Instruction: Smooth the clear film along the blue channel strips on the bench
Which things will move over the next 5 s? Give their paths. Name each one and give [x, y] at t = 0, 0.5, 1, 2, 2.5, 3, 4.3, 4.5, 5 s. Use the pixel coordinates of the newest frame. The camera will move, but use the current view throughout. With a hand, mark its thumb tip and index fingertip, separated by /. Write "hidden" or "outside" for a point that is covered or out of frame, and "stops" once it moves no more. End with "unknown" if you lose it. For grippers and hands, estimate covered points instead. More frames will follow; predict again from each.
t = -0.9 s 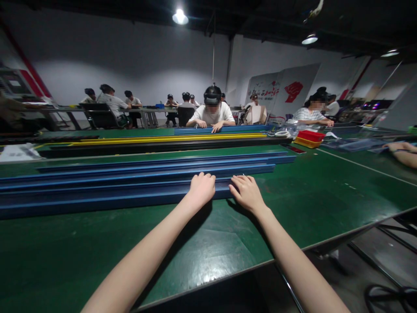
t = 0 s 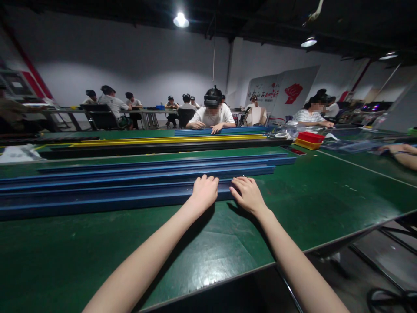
left hand: [215, 186]/[216, 184] [211, 185]/[212, 185] [216, 186]/[218, 184] [217, 186]/[219, 184] [211, 185]/[212, 185] [215, 184]/[216, 183] [224, 189]/[216, 188] [228, 198]/[222, 189] [223, 196]/[225, 190]
right hand: [230, 188]/[229, 184] [240, 183]/[237, 180] [230, 188]/[228, 184] [230, 189]/[229, 184] [240, 182]/[237, 181] [232, 187]/[230, 183] [250, 178]/[247, 190] [250, 179]/[249, 192] [248, 181]/[250, 192]

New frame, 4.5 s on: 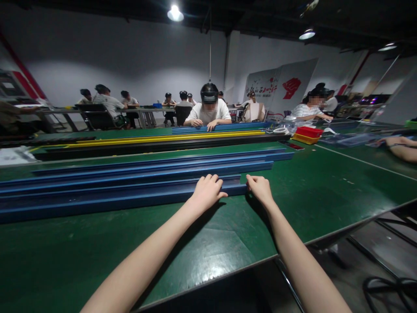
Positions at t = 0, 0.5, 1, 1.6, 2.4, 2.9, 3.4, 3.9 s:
left hand: [226, 195]/[221, 185] [221, 193]/[223, 186] [222, 197]/[222, 188] [222, 197]/[217, 188] [223, 197]/[217, 190] [224, 197]/[217, 193] stops
right hand: [248, 175]/[247, 188] [246, 177]/[249, 188] [244, 177]/[249, 189] [240, 181]/[243, 188] [242, 180]/[246, 186] [243, 181]/[246, 186] stops

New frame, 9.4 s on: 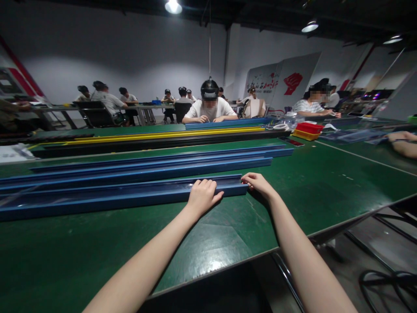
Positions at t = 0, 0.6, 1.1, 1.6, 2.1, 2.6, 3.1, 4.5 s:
left hand: [222, 192]/[214, 190] [222, 192]/[210, 190] [219, 193]/[208, 191] [219, 193]/[207, 191] [220, 193]/[208, 192] [220, 193]/[208, 192] [219, 193]/[208, 193] [195, 194]/[192, 191]
right hand: [243, 179]/[242, 181] [242, 180]/[242, 181] [242, 181]/[242, 182] [243, 180]/[242, 182] [243, 180]/[242, 182] [242, 182]/[241, 183] [242, 180]/[241, 183] [222, 190]/[231, 189]

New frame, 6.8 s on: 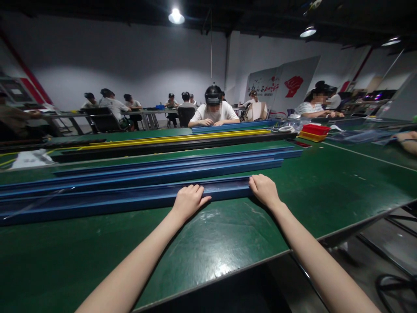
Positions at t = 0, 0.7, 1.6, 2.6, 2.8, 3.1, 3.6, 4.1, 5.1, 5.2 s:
right hand: [250, 178]/[252, 186] [223, 177]/[225, 186] [224, 179]/[227, 187] [235, 176]/[237, 185] stops

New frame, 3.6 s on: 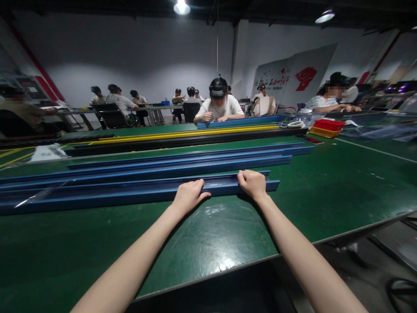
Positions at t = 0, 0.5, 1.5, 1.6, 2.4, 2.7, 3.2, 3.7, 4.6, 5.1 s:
long blue channel strip: [143, 193] [142, 193] [142, 192] [142, 192] [143, 193] [143, 192] [142, 193] [142, 192] [142, 193] [152, 192]
clear film strip: [143, 189] [142, 188] [142, 188] [142, 188] [143, 189] [143, 189] [142, 189] [142, 189] [142, 188] [151, 187]
right hand: [240, 172]/[242, 181] [240, 172]/[241, 181] [239, 173]/[242, 181] [239, 173]/[242, 181] [237, 174]/[240, 182] [236, 173]/[238, 182] [239, 173]/[241, 181] [239, 173]/[241, 182] [225, 176]/[228, 182] [242, 173]/[245, 182]

